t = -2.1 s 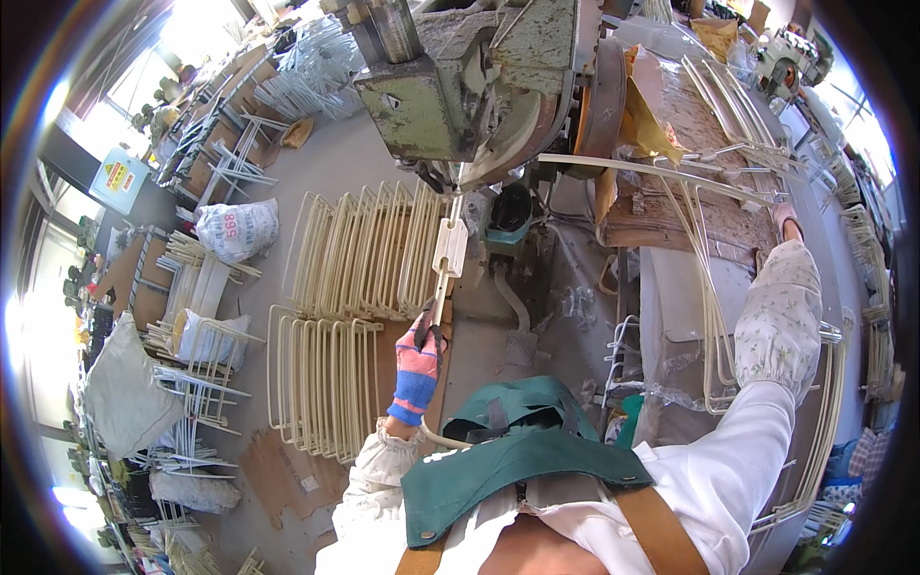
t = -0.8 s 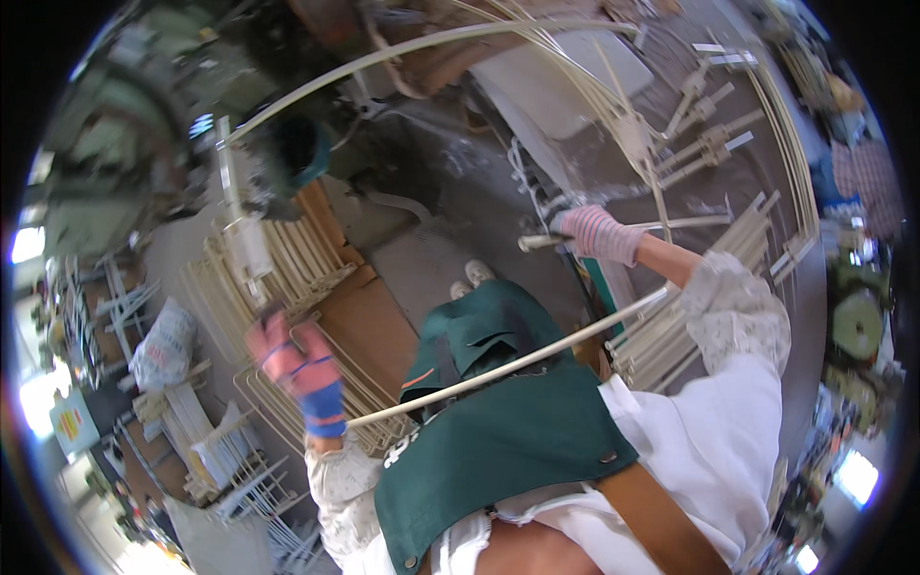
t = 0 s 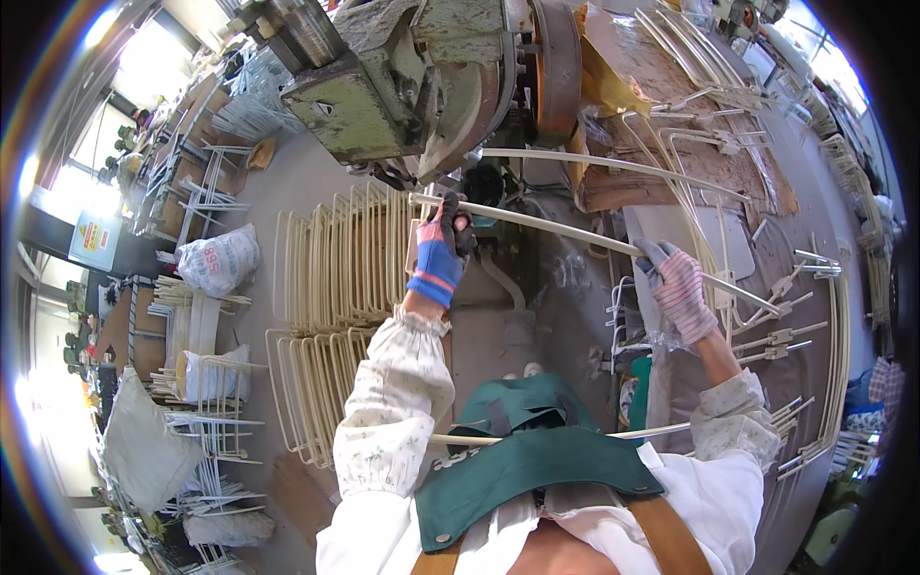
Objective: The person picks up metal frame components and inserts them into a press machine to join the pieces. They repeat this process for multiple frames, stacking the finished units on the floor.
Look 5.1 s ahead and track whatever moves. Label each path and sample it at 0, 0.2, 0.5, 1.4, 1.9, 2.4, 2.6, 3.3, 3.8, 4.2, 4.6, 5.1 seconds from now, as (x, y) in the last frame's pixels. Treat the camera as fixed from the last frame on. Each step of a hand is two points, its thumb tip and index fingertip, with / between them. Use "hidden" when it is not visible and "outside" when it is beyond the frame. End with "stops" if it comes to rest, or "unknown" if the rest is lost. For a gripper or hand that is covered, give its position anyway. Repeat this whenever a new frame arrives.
cream U-shaped metal tube frame: (589, 295) (589, 295) (589, 295) (608, 284) (615, 301) (608, 312) (594, 324) (600, 287) (600, 281) (651, 309) (622, 319) (520, 362)
straight cream metal rod: (597, 240) (597, 234) (602, 250) (626, 228) (640, 241) (628, 227) (622, 224) (617, 194) (620, 188) (676, 244) (680, 270) (588, 364)
left hand: (452, 199)/(462, 203) (456, 194)/(467, 200) (482, 204)/(490, 224) (481, 193)/(487, 204) (483, 191)/(496, 206) (422, 277)/(417, 265) (382, 352)/(393, 350) (409, 365)/(422, 361) (409, 366)/(422, 360) (436, 341)/(444, 343) (421, 281)/(425, 282) (374, 228)/(381, 227)
right hand: (646, 264)/(642, 245) (643, 256)/(638, 238) (667, 254)/(658, 243) (758, 264)/(743, 268) (786, 283)/(779, 288) (797, 290)/(793, 297) (805, 249)/(803, 259) (795, 199)/(796, 208) (811, 212)/(809, 221) (834, 314)/(834, 327) (808, 431)/(799, 438) (637, 573)/(627, 573)

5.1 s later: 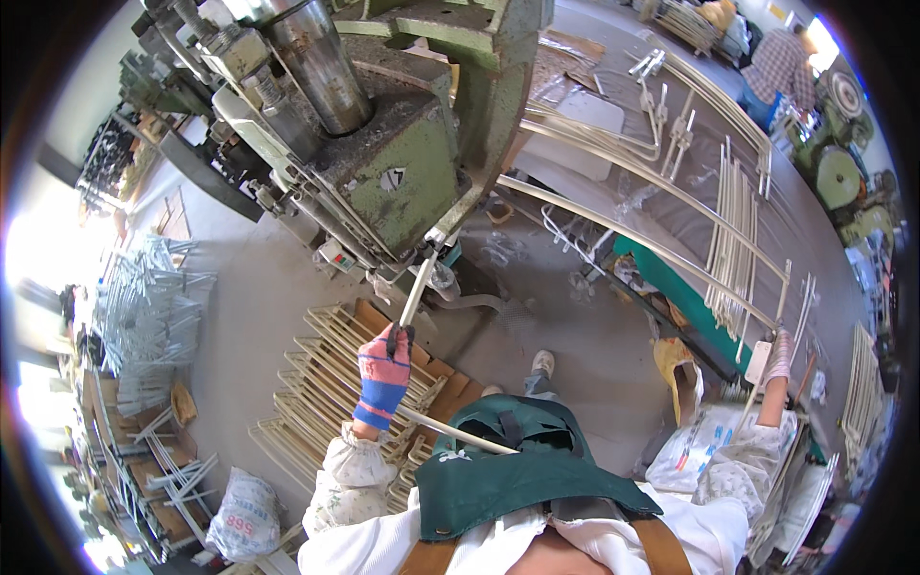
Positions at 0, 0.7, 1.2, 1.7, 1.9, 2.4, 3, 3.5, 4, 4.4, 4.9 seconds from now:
cream U-shaped metal tube frame: (611, 295) (601, 310) (602, 322) (595, 331) (581, 326) (565, 317) (591, 311) (591, 311) (591, 311) (596, 333) (597, 336)
straight cream metal rod: (650, 244) (653, 266) (655, 277) (629, 286) (606, 288) (588, 285) (651, 282) (651, 282) (651, 282) (639, 279) (641, 285)
straight cream metal rod: hidden hidden hidden hidden hidden (717, 208) (643, 253) (613, 314) (609, 321) (622, 346) (613, 359)
left hand: (402, 331)/(403, 327) (399, 329)/(399, 324) (393, 319)/(394, 317) (390, 325)/(389, 327) (383, 328)/(381, 326) (390, 332)/(385, 322) (602, 264)/(605, 258) (470, 259)/(480, 275) (462, 259)/(467, 270) (490, 278)/(498, 294) (493, 300)/(491, 295)
right hand: (781, 323)/(777, 331) (781, 358)/(775, 368) (779, 361)/(773, 370) (749, 294)/(750, 290) (719, 274)/(717, 272) (691, 262)/(690, 259) (653, 294)/(654, 259) (626, 325)/(620, 305) (619, 337)/(605, 313) (743, 381)/(739, 376) (732, 409)/(721, 401)

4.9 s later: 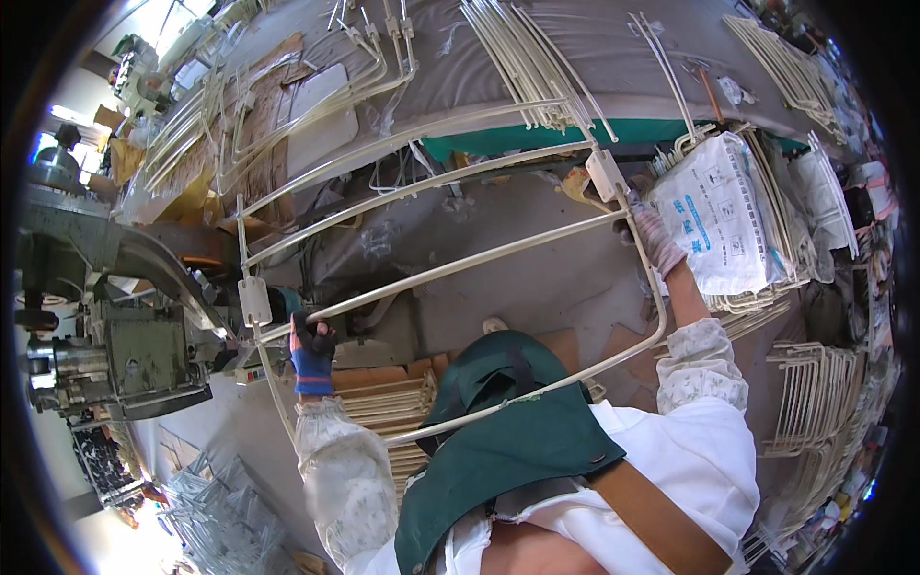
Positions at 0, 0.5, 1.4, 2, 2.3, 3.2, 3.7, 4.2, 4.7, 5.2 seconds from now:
cream U-shaped metal tube frame: (446, 252) (431, 265) (422, 263) (425, 268) (416, 271) (425, 227) (426, 247) (416, 267) (393, 244) (393, 244)
straight cream metal rod: (417, 187) (393, 197) (374, 192) (376, 192) (364, 194) (386, 148) (409, 168) (409, 194) (388, 170) (388, 170)
straight cream metal rod: (446, 267) (434, 267) (426, 263) (428, 267) (421, 268) (425, 219) (433, 248) (422, 289) (394, 254) (394, 254)
straight cream metal rod: hidden hidden hidden hidden hidden hidden hidden (483, 45) (372, 111) (391, 262)
left hand: (320, 319)/(315, 317) (283, 392)/(266, 386) (294, 420)/(305, 416) (296, 420)/(305, 416) (298, 423)/(307, 419) (273, 355)/(279, 351) (276, 364)/(280, 362) (267, 385)/(273, 386) (393, 196)/(372, 182) (286, 306)/(308, 305)
right hand: (633, 188)/(618, 191) (668, 193)/(666, 195) (699, 168)/(698, 183) (699, 176)/(696, 180) (683, 175)/(677, 180) (706, 191)/(701, 196) (580, 116)/(583, 109) (531, 125)/(530, 126) (393, 171)/(361, 161) (456, 237)/(421, 226)

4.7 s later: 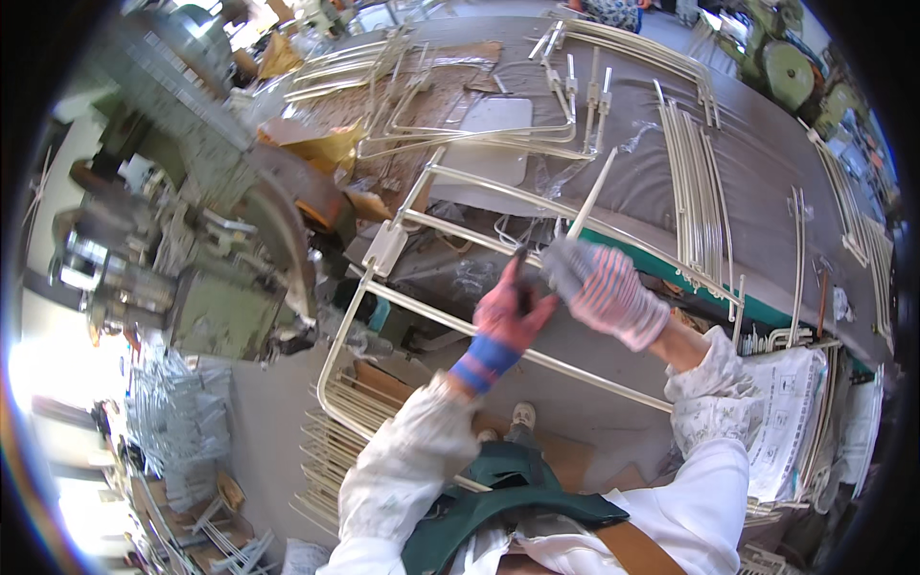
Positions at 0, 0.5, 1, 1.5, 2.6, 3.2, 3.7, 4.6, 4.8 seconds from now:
cream U-shaped metal tube frame: (525, 338) (525, 338) (525, 338) (568, 363) (529, 357) (518, 353) (511, 337) (619, 354) (589, 340)
straight cream metal rod: (553, 266) (553, 266) (553, 266) (595, 288) (540, 290) (516, 287) (511, 273) (653, 266) (590, 290)
straight cream metal rod: (529, 355) (529, 355) (529, 355) (567, 355) (531, 360) (516, 357) (510, 340) (621, 397) (612, 387)
straight cream metal rod: (581, 216) (514, 359) (508, 381) (541, 421) (529, 406) (517, 410) (514, 399) (596, 438) (621, 415)
left hand: (548, 300)/(534, 272) (386, 331)/(407, 341) (388, 331)/(400, 339) (392, 362)/(392, 352) (346, 378)/(348, 387) (343, 394)/(347, 391) (338, 391)/(337, 384) (413, 400)/(411, 387) (393, 466)/(401, 455)
right hand: (567, 286)/(546, 260) (580, 371)/(560, 347) (614, 417)/(605, 401) (713, 472)/(691, 465) (755, 488)/(749, 494) (750, 487)/(744, 496) (746, 479)/(738, 492) (793, 427)/(791, 418) (793, 314)/(796, 307)

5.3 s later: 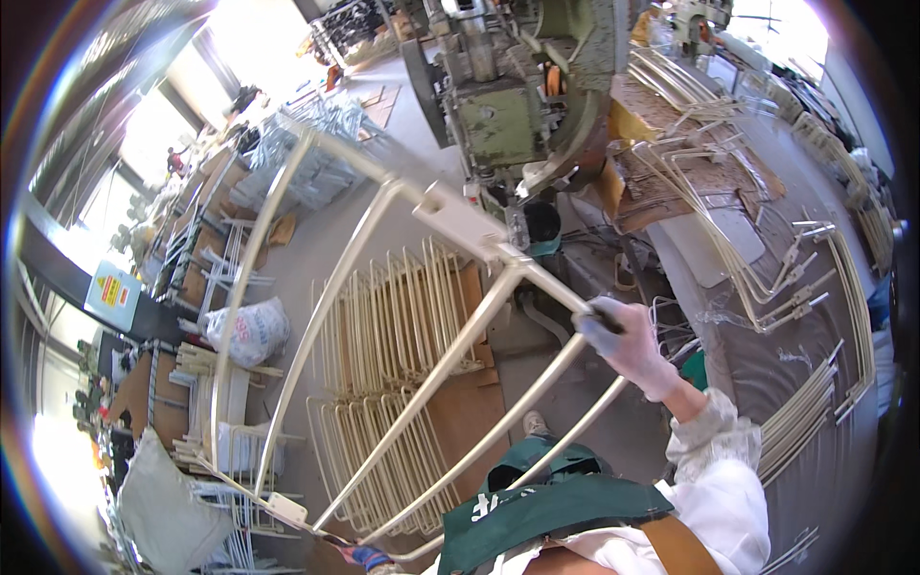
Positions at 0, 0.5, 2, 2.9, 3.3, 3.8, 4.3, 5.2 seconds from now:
cream U-shaped metal tube frame: (395, 367) (417, 343) (449, 360) (439, 380) (422, 371) (413, 368) (441, 415) (474, 382)
straight cream metal rod: (309, 333) (336, 328) (375, 368) (362, 387) (343, 369) (343, 375) (351, 412) (393, 381)
straight cream metal rod: (417, 402) (411, 361) (441, 384) (429, 395) (408, 390) (406, 394) (450, 442) (480, 404)
straight cream metal rod: (482, 446) (490, 391) (518, 386) (490, 390) (473, 388) (473, 392) (529, 442) (543, 406)
left hand: (334, 536)/(331, 536) (356, 543)/(371, 545) outside outside outside outside outside outside
right hand: (585, 323)/(587, 324) (551, 243)/(551, 236) (547, 224)/(536, 221) (521, 250)/(523, 256) (550, 230)/(547, 235) (553, 224)/(551, 230) (513, 245)/(541, 263) (524, 223)/(530, 229)

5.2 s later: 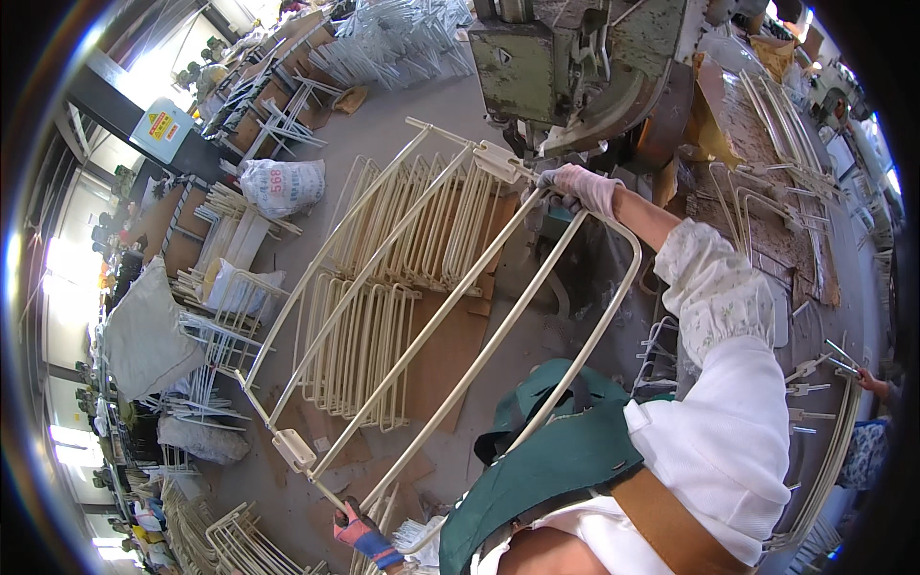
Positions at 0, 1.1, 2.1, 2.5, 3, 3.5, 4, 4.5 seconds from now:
cream U-shaped metal tube frame: (424, 316) (420, 309) (412, 305) (425, 358) (450, 345) (460, 341) (468, 348) (478, 348)
straight cream metal rod: (352, 287) (351, 277) (348, 281) (362, 335) (386, 311) (387, 308) (392, 314) (404, 318)
straight cream metal rod: (421, 338) (411, 331) (413, 318) (434, 392) (458, 370) (460, 363) (466, 369) (471, 367)
straight cream metal rod: (477, 367) (463, 385) (466, 360) (489, 435) (510, 420) (513, 415) (525, 416) (529, 414)
left hand: (345, 503)/(348, 507) (300, 470)/(302, 479) (292, 443)/(304, 461) (284, 499)/(301, 509) (294, 481)/(313, 496) (298, 485)/(317, 498) (303, 493)/(320, 503) (313, 496)/(332, 509)
right hand: (542, 184)/(545, 193) (520, 191)/(514, 201) (584, 208)/(587, 221) (546, 196)/(530, 223) (541, 184)/(547, 212) (533, 179)/(540, 210) (543, 181)/(545, 208) (547, 184)/(549, 210)

